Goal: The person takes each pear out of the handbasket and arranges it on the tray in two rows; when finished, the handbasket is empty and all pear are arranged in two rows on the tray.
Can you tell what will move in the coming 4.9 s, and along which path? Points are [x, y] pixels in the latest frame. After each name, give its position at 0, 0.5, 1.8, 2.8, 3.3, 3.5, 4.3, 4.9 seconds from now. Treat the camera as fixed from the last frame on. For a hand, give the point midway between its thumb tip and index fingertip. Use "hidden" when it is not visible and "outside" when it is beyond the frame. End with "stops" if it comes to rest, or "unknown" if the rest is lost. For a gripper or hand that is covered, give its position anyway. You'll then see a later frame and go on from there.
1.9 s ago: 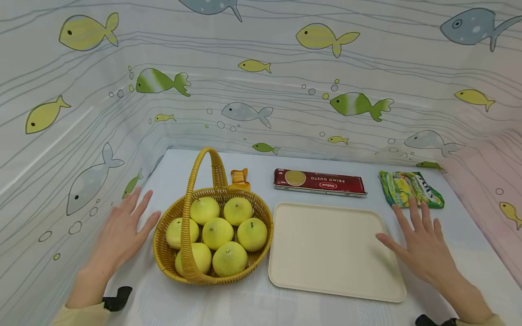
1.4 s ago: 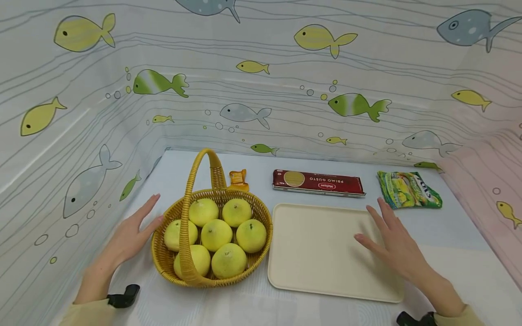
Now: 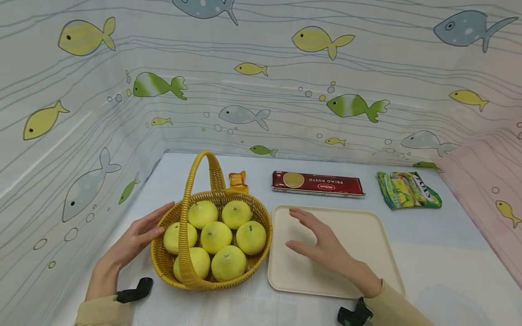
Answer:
right hand: [284, 229] [256, 231] [243, 237] stops

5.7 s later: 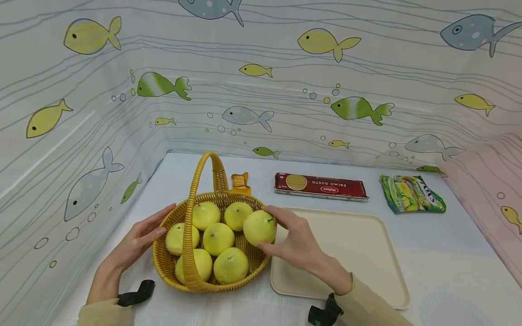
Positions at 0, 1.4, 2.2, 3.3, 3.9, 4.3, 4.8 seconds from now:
yellow-green pear: [259, 228] [287, 215] [291, 217] [289, 215] stops
right hand: [255, 229] [284, 215] [288, 216] [284, 214] stops

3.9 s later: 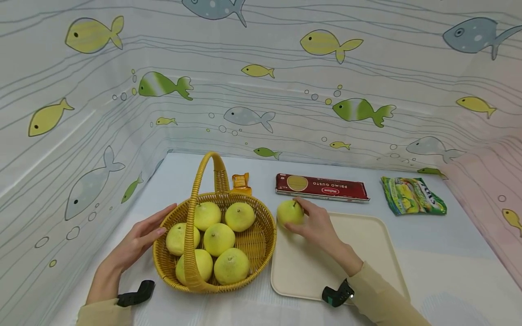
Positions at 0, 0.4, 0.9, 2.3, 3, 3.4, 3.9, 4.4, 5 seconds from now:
right hand: [284, 213] [284, 212] [284, 212] [289, 202] [275, 200] [253, 207] [242, 213] [234, 210] [233, 213]

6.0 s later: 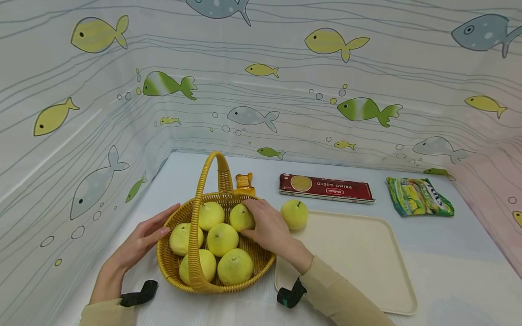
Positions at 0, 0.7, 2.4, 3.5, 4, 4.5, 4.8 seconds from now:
yellow-green pear: [242, 217] [242, 218] [243, 216] [246, 218] [258, 218] [272, 221] [280, 223]
right hand: [236, 218] [237, 220] [236, 217] [240, 217] [249, 218] [265, 221] [275, 224]

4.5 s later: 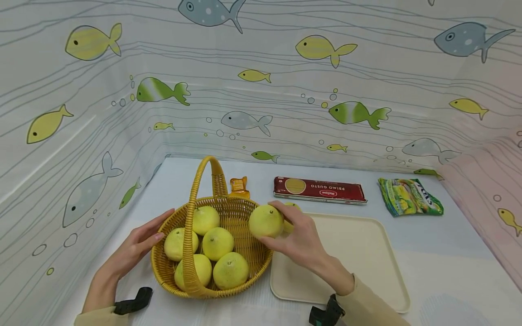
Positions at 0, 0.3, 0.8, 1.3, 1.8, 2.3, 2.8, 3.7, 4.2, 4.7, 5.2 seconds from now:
yellow-green pear: [266, 223] [274, 225] [291, 227] [306, 228] [317, 222] stops
right hand: [259, 223] [269, 225] [285, 228] [301, 230] [314, 221] [317, 216] [314, 215] stops

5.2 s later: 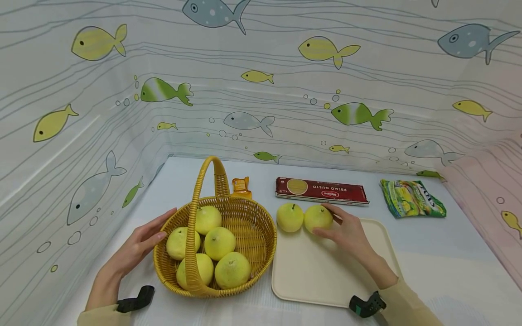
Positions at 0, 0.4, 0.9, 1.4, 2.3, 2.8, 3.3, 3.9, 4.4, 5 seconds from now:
right hand: [314, 218] [316, 215] [312, 209] [290, 212] [234, 248] [228, 262] [226, 270] stops

